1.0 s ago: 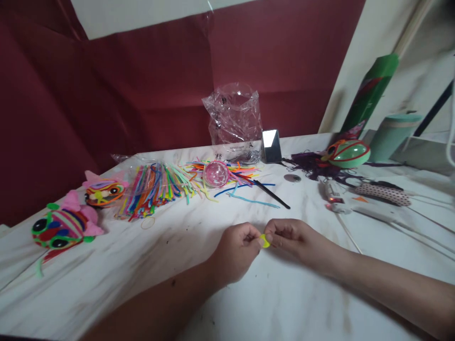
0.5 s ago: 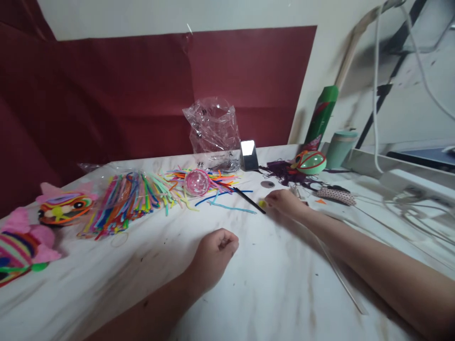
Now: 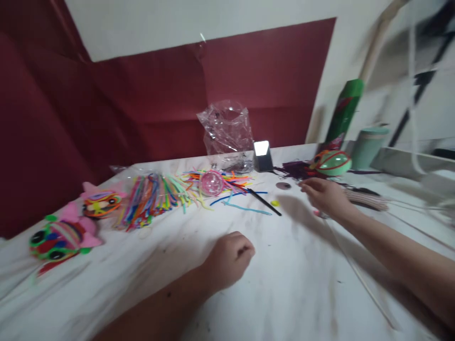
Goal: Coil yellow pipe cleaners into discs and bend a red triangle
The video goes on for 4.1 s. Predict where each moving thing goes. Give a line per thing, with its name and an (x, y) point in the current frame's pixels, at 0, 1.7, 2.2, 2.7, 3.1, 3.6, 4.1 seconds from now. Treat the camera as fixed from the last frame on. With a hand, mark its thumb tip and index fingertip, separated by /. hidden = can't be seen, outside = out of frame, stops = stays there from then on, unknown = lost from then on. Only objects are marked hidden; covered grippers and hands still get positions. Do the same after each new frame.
clear pink plastic ball: (210, 184) (210, 184) (210, 184) (190, 187) (197, 186) stops
left hand: (250, 250)/(254, 257) (193, 200)/(193, 202) (184, 207)/(188, 208) (186, 205)/(188, 196) (192, 208)/(198, 193) stops
right hand: (304, 187)/(300, 188) (288, 202)/(290, 207) (255, 200)/(248, 197) (200, 200)/(194, 179) (229, 180)/(231, 177) (228, 181)/(229, 178) (258, 144)/(257, 150)

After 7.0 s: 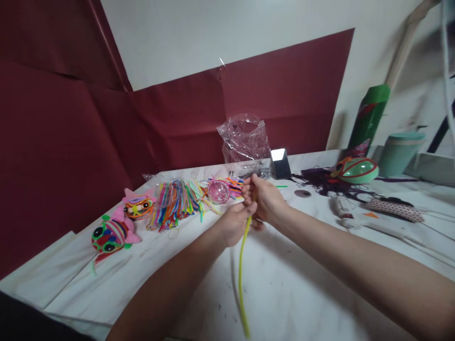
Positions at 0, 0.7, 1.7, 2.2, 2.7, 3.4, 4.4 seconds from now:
long yellow pipe cleaner: (240, 265) (254, 212) (248, 204) (236, 240) (242, 236) (213, 226) (223, 214)
left hand: (256, 206)/(258, 211) (245, 225)/(244, 235) (208, 199)/(208, 197) (260, 217)/(259, 222) (266, 209)/(259, 214) (253, 220)/(257, 225) (250, 217)/(249, 224)
right hand: (254, 174)/(248, 183) (286, 177)/(283, 185) (281, 181)/(284, 193) (271, 198)/(277, 210) (268, 204)/(265, 204) (268, 221)/(265, 229) (255, 219)/(255, 225)

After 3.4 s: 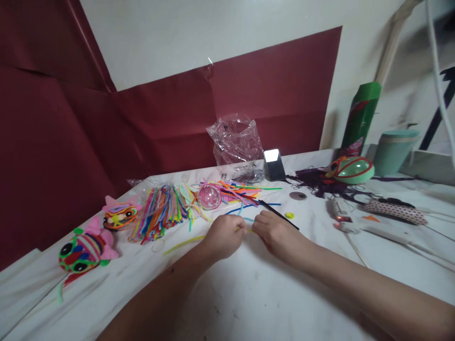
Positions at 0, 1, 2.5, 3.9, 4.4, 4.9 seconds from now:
long yellow pipe cleaner: (199, 239) (209, 225) (200, 235) (195, 231) (163, 221) (180, 230)
left hand: (244, 230)/(248, 236) (239, 228)/(238, 235) (242, 235)/(243, 242) (243, 238)/(242, 243) stops
right hand: (260, 230)/(257, 240) (244, 230)/(245, 236) (246, 232)/(247, 240) (248, 234)/(248, 243) (248, 240)/(247, 244) (250, 238)/(252, 245)

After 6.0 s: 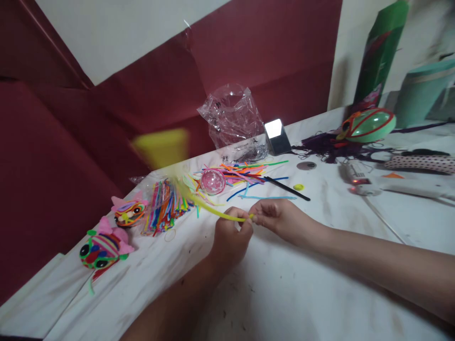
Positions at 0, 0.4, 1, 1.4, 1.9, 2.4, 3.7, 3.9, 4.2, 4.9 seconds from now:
long yellow pipe cleaner: (199, 203) (187, 219) (201, 240) (203, 234) (202, 242) (203, 237) (200, 244) stops
left hand: (247, 221)/(248, 225) (257, 223)/(258, 233) (248, 223)/(251, 231) (244, 219)/(247, 225) (248, 223)/(251, 231) (244, 218)/(246, 223) (247, 224)/(250, 229) (248, 227)/(251, 231) (244, 218)/(246, 223) (248, 227)/(253, 233)
right hand: (253, 219)/(252, 223) (256, 211)/(259, 217) (262, 223)/(257, 228) (252, 216)/(252, 221) (260, 225)/(255, 229) (252, 216)/(253, 220) (258, 219)/(257, 225) (260, 222)/(257, 227) (250, 219)/(252, 219) (260, 226)/(257, 232)

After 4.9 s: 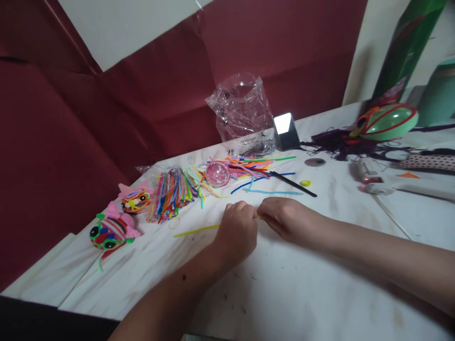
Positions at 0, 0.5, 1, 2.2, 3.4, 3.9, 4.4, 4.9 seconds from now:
long yellow pipe cleaner: (204, 229) (205, 230) (200, 226) (202, 234) (197, 238) (201, 231) (201, 224) (202, 230)
left hand: (251, 218)/(256, 224) (249, 211)/(252, 215) (250, 214)/(255, 217) (250, 214)/(253, 221) stops
right hand: (264, 217)/(260, 223) (258, 207)/(258, 213) (264, 213)/(260, 219) (262, 214)/(261, 220) (260, 208)/(261, 215) stops

